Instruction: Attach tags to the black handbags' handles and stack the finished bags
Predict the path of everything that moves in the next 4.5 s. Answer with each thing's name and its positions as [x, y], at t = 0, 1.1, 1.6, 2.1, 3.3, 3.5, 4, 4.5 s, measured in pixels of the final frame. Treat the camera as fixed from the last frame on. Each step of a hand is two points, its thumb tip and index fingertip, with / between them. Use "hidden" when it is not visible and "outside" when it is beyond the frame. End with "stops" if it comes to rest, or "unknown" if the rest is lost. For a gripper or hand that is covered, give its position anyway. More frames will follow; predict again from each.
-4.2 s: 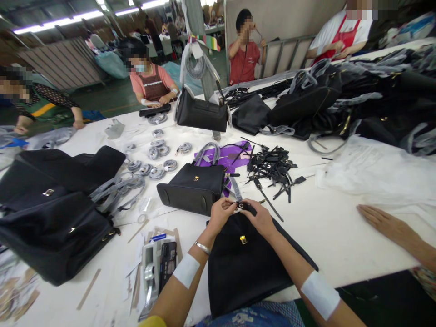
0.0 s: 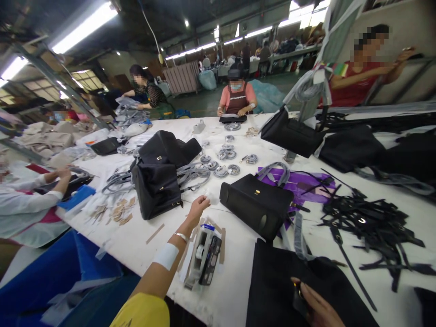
white paper strip: [212, 199] [279, 298] [280, 295] [282, 297] [287, 292] [290, 283] [290, 274] [292, 274]
black leather strap tag: [299, 296] [311, 288] [305, 286] [304, 283] [306, 274] [306, 269] [306, 265] [303, 263]
left hand: [209, 199]/[211, 201] [294, 299]/[284, 291] [297, 292]/[291, 285] [299, 288]/[293, 281] [299, 277]/[296, 276] [301, 268]/[298, 269] [303, 262]/[298, 257] [298, 260]/[295, 264]
right hand: [302, 286]/[293, 280] [314, 288]/[307, 284] [310, 288]/[302, 288] [311, 286]/[300, 277] [309, 269]/[305, 274] [308, 272]/[305, 278] [307, 268]/[305, 276] [305, 266]/[299, 265]

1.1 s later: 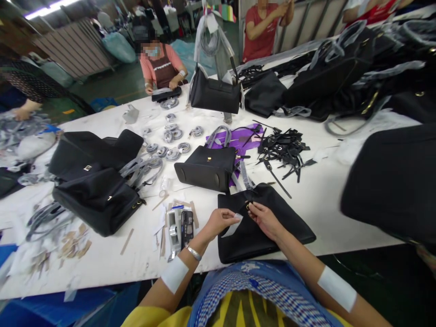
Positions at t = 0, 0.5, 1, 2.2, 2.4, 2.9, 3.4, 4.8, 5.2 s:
white paper strip: [233, 225] [233, 223] [235, 223] [238, 218] [239, 212] [239, 206] [241, 206] [239, 208] [237, 211]
black leather strap tag: [249, 207] [246, 208] [246, 206] [247, 201] [247, 197] [247, 195] [246, 195] [242, 202] hidden
left hand: [240, 220]/[237, 219] [241, 214]/[239, 213] [243, 211]/[241, 209] [243, 205]/[243, 205] [243, 199]/[244, 200] [245, 194]/[243, 193] [242, 195]/[243, 198] [241, 210]/[240, 207] [237, 213]/[238, 209]
right hand: [250, 206]/[248, 206] [248, 207]/[246, 210] [248, 206]/[245, 204] [247, 197]/[248, 201] [247, 199]/[248, 203] [247, 196]/[248, 202] [246, 196]/[245, 197] [240, 205]/[245, 200] [168, 257]/[170, 258]

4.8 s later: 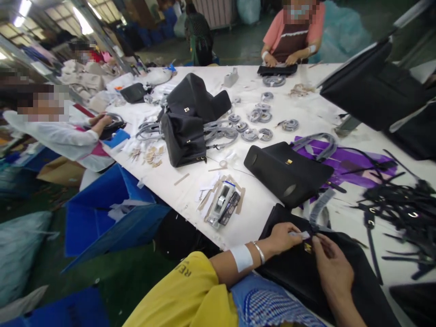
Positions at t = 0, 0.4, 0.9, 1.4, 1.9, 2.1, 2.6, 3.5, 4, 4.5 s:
white paper strip: [302, 236] [297, 236] [296, 237] [297, 238] [296, 239] [296, 240] [297, 244] [302, 248] [305, 246] [306, 250]
black leather strap tag: [311, 233] hidden hidden hidden hidden [309, 239] stops
left hand: [303, 240]/[301, 235] [298, 239]/[299, 235] [297, 239]/[298, 236] [296, 241]/[296, 238] [295, 239]/[298, 241] [300, 243]/[303, 242] [302, 246]/[306, 245] [308, 250]/[305, 253] [307, 249]/[304, 252] [311, 250]/[307, 254]
right hand: [313, 238]/[317, 235] [215, 220]/[215, 221] [206, 226]/[207, 225] [203, 232]/[205, 232] [280, 232]/[277, 238] [306, 242]/[304, 249] [307, 242]/[307, 254] [306, 245]/[303, 246] [309, 250]/[306, 235] [315, 243]/[310, 237]

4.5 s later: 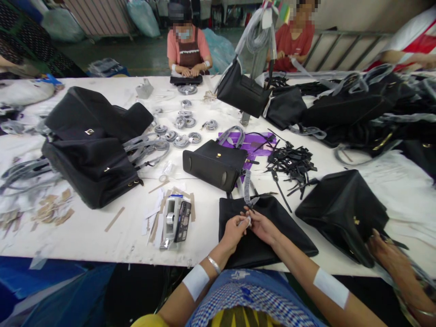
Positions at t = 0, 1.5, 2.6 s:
white paper strip: [247, 221] [247, 219] [247, 230]

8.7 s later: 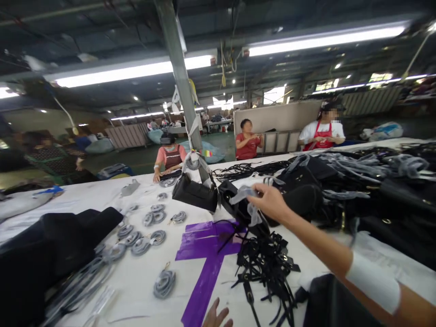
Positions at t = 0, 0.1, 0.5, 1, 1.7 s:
black handbag with wrapped handles: [237, 202] [236, 213] outside [223, 325] outside
right hand: [251, 199]/[251, 198] [247, 241]/[243, 239] outside outside outside

